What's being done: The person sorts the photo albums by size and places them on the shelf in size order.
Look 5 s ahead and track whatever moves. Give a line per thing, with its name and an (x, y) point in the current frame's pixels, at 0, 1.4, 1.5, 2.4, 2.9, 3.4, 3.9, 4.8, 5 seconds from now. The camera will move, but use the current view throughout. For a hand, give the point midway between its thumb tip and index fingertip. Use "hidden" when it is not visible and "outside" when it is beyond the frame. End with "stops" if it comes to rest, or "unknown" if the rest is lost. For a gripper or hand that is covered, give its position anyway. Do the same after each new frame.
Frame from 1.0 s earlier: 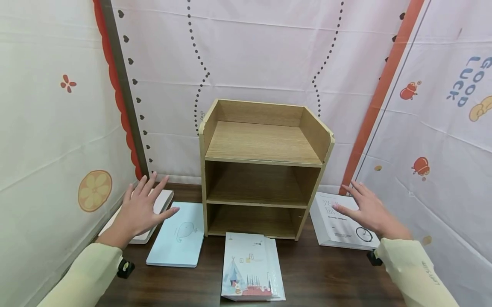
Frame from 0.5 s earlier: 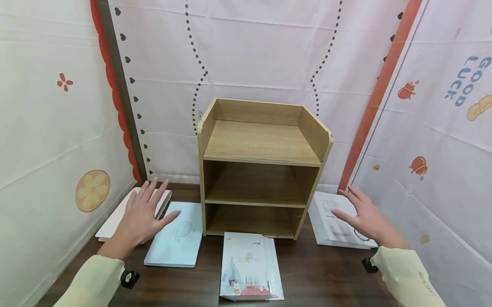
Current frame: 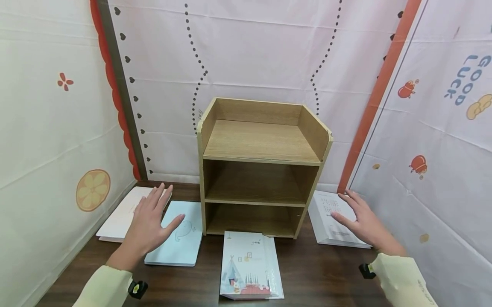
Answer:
left hand: (174, 202) (193, 224) (197, 225) (241, 232) (263, 235) (277, 237) (283, 233) (306, 237) (311, 240)
right hand: (334, 205) (336, 220) (336, 222) (343, 223) (348, 224) (350, 225) (354, 223) (358, 221) (359, 221)

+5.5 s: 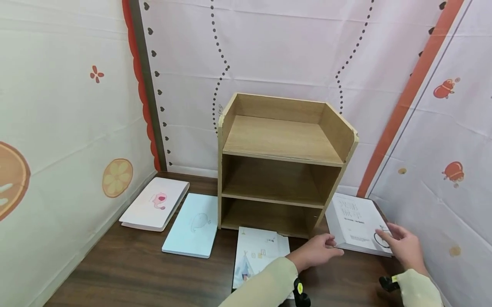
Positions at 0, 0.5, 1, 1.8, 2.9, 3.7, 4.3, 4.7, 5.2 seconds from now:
left hand: (337, 245) (338, 245) (338, 241) (337, 237) (338, 237) (340, 239) (339, 236) stops
right hand: (382, 228) (381, 230) (385, 233) (381, 235) (384, 236) (390, 237) (386, 234) (384, 229) (386, 237)

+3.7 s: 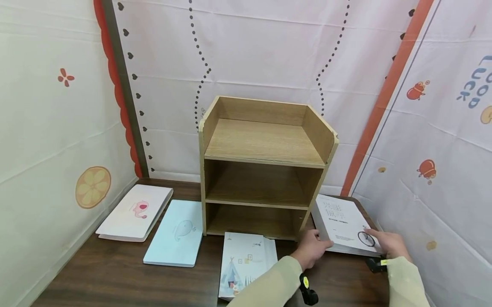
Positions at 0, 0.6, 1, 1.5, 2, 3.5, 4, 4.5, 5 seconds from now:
left hand: (325, 239) (325, 236) (327, 238) (328, 236) (327, 228) (330, 225) (331, 223) (331, 219) (331, 214)
right hand: (372, 234) (369, 231) (366, 226) (368, 235) (373, 235) (382, 237) (384, 234) (386, 229) (388, 223)

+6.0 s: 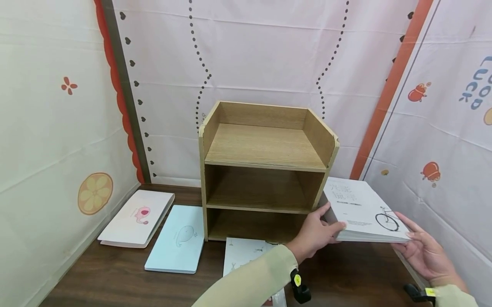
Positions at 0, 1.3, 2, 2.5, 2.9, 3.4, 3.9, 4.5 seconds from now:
left hand: (336, 215) (342, 205) (345, 201) (349, 194) (350, 190) (351, 184) (352, 179) (356, 173)
right hand: (399, 223) (409, 217) (413, 211) (419, 204) (423, 200) (426, 194) (428, 188) (435, 184)

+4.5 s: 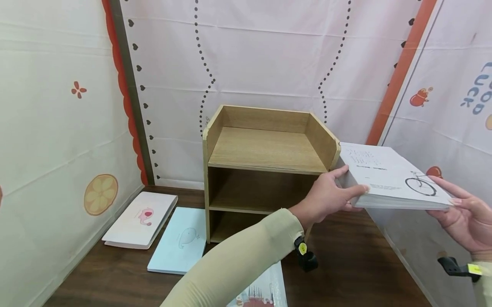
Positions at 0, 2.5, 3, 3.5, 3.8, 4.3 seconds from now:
left hand: (357, 176) (369, 137) (356, 133) (341, 129) (330, 127) (319, 125)

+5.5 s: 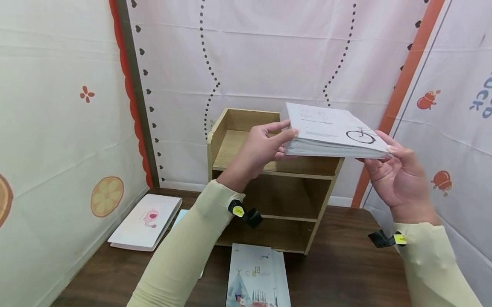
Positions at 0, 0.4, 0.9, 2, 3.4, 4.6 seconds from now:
left hand: (294, 126) (285, 128) (272, 129) (249, 139) (235, 157) (234, 164)
right hand: (379, 134) (369, 135) (355, 139) (332, 148) (319, 167) (316, 174)

